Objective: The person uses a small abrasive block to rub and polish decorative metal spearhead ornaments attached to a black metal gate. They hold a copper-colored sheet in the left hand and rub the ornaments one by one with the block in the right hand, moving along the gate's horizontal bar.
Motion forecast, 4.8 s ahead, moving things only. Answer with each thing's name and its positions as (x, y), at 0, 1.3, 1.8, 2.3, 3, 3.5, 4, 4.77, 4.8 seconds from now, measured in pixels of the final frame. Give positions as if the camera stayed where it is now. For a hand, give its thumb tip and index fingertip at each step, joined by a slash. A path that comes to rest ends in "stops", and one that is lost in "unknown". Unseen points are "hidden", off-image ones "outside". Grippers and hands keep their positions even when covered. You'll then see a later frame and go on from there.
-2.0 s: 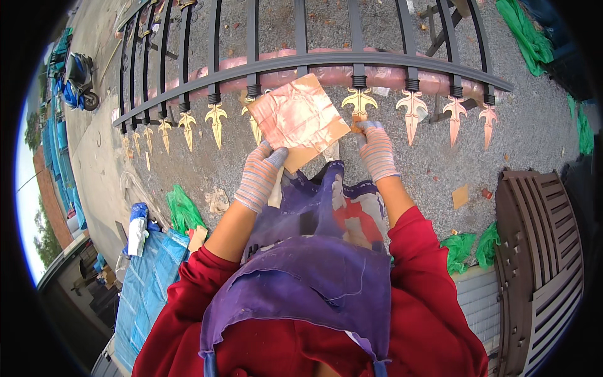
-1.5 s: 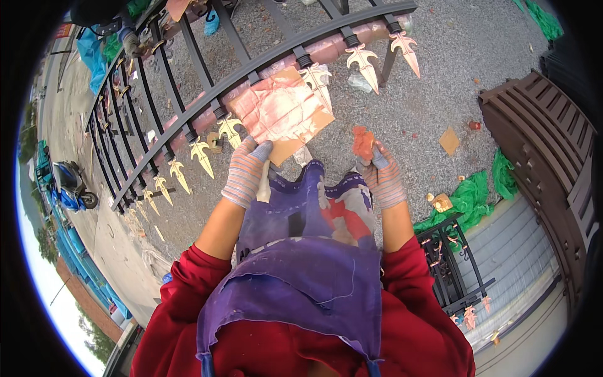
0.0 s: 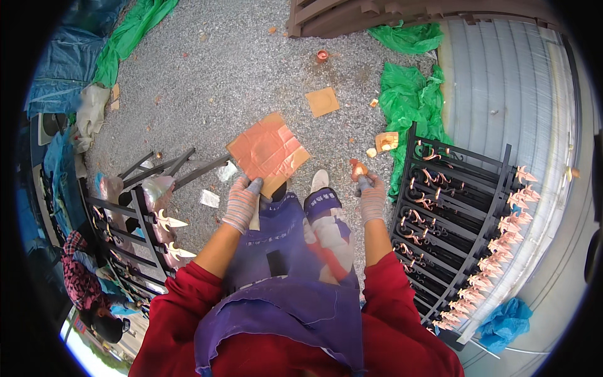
copper-painted cardboard sheet: (269, 154) (346, 116) (311, 108) (304, 102) (294, 96) (322, 91) (326, 87) stops
copper paint cup with stirring stick: (322, 57) (322, 57) (322, 57) (322, 57) (328, 61) (331, 80) stops
left hand: (263, 180)/(265, 178) (346, 133)/(346, 134) (319, 121)/(319, 122) (312, 113)/(314, 116) (301, 109)/(303, 111) (328, 113)/(325, 109) (329, 104)/(327, 104) stops
right hand: (359, 177)/(363, 172) (381, 138)/(386, 135) (359, 106)/(360, 100) (321, 67)/(332, 58) (327, 72)/(330, 61) (339, 92)/(337, 78) stops

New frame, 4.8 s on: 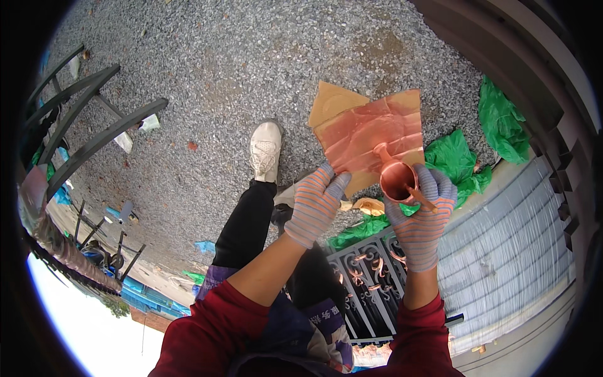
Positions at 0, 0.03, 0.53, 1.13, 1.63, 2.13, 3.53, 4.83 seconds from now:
copper-painted cardboard sheet: (371, 139) (371, 138) (367, 131) (317, 102) (336, 108) (324, 108) (177, 375) (120, 333)
copper paint cup with stirring stick: (399, 181) (400, 182) (416, 196) (426, 87) (411, 53) (401, 41) stops
cream-white sponge block: (368, 205) (368, 205) (368, 205) (368, 205) hidden hidden outside (123, 364)
left hand: (343, 182)/(344, 177) (343, 182)/(344, 176) (345, 177)/(343, 161) (312, 149)/(312, 146) (322, 156)/(323, 143) (317, 163)/(318, 148) outside/(194, 374) (130, 340)/(129, 335)
right hand: (392, 195)/(417, 166) (392, 196)/(418, 167) (390, 205)/(430, 177) (408, 90)/(425, 87) (394, 49)/(409, 50) (365, 141)/(368, 131) outside (123, 350)/(118, 348)

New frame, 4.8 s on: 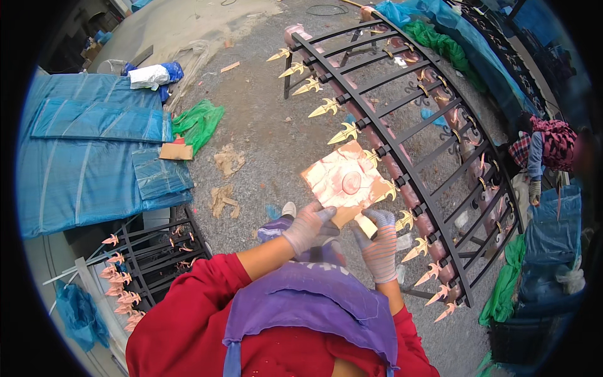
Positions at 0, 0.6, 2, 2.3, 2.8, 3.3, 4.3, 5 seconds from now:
copper-painted cardboard sheet: (345, 182) (352, 110) (388, 142) (389, 146) (396, 156) (395, 162) (384, 143) (383, 141)
cream-white sponge block: (366, 224) (382, 168) (400, 186) (395, 182) (398, 192) (386, 204) (384, 230) (390, 235)
left hand: (333, 210)/(335, 207) (334, 125)/(337, 126) (368, 149)/(368, 151) (369, 155)/(370, 155) (375, 162)/(371, 164) (377, 166)/(373, 168) (366, 145)/(364, 146) (366, 144)/(364, 145)
right hand: (358, 226)/(367, 213) (373, 140)/(377, 141) (396, 160)/(406, 161) (395, 159)/(402, 161) (398, 172)/(407, 178) (391, 190)/(399, 198) (392, 227)/(397, 225) (397, 230)/(403, 228)

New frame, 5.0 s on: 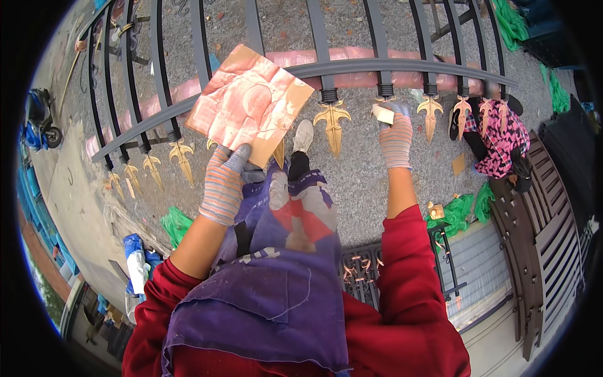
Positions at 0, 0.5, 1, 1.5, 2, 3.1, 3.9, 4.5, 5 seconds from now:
copper-painted cardboard sheet: (250, 105) (250, 103) (249, 100) (255, 99) (258, 99) (262, 105) (302, 109) (340, 113) (340, 113)
cream-white sponge block: (383, 114) (386, 110) (397, 113) (412, 103) (417, 117) (394, 153) (412, 153) (359, 157) (359, 162)
left hand: (247, 147)/(248, 141) (245, 146)/(246, 139) (244, 145)/(245, 139) (248, 143)/(248, 139) (252, 144)/(253, 139) (256, 149)/(257, 147) (292, 150)/(293, 144) (326, 157)/(328, 141) (323, 160)/(325, 147)
right hand: (387, 120)/(390, 110) (389, 115)/(389, 101) (398, 112)/(400, 102) (413, 107)/(410, 96) (412, 120)/(414, 108) (388, 150)/(397, 149) (402, 151)/(408, 151) (353, 160)/(366, 141) (365, 162)/(373, 148)

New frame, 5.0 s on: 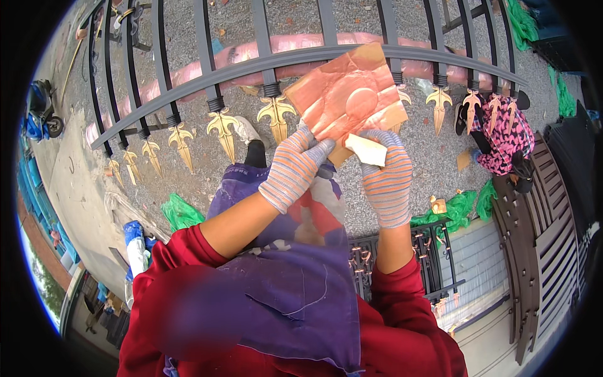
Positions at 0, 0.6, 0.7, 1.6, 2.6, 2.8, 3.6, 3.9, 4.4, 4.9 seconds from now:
copper-painted cardboard sheet: (348, 98) (315, 88) (316, 88) (299, 84) (294, 85) (292, 85) (296, 83) (301, 84) (298, 82) (311, 86)
cream-white sponge block: (366, 150) (419, 111) (404, 108) (393, 111) (401, 110) (404, 146) (398, 151) (395, 123) (449, 100) (451, 102)
left hand: (328, 146)/(330, 133) (306, 128)/(304, 129) (306, 128)/(305, 129) (287, 128)/(287, 125) (281, 129)/(281, 128) (279, 129)/(279, 132) (282, 130)/(283, 122) (286, 130)/(286, 119) (282, 129)/(281, 128) (293, 130)/(293, 130)
right hand: (372, 150)/(380, 136) (409, 113)/(416, 107) (406, 111)/(413, 103) (388, 110)/(399, 111) (394, 118)/(405, 112) (398, 140)/(406, 137) (393, 148)/(401, 147) (390, 131)/(399, 128) (447, 102)/(454, 99) (448, 106)/(452, 101)

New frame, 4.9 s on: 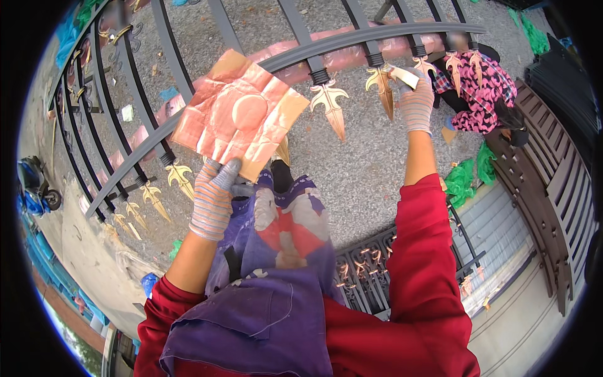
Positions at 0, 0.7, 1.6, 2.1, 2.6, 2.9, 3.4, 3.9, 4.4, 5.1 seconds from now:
copper-painted cardboard sheet: (240, 113) (300, 96) (306, 98) (283, 95) (281, 94) (278, 95) (275, 95) (272, 98) (273, 101) (272, 105)
cream-white sponge block: (405, 77) (399, 115) (411, 114) (392, 87) (385, 90) (388, 78) (405, 74) (403, 73) (406, 84) (404, 87)
left hand: (234, 161)/(237, 160) (293, 141)/(292, 135) (298, 142)/(298, 138) (278, 140)/(277, 139) (277, 138)/(275, 141) (274, 139)/(273, 137) (270, 140)/(271, 134) (268, 142)/(269, 135) (267, 144)/(268, 138) (265, 153)/(266, 150)
right hand: (403, 82)/(406, 75) (383, 116)/(391, 106) (401, 115)/(407, 106) (385, 93)/(386, 80) (384, 96)/(384, 81) (388, 86)/(387, 68) (408, 76)/(407, 64) (411, 81)/(408, 66) (406, 84)/(415, 78) (397, 94)/(406, 91)

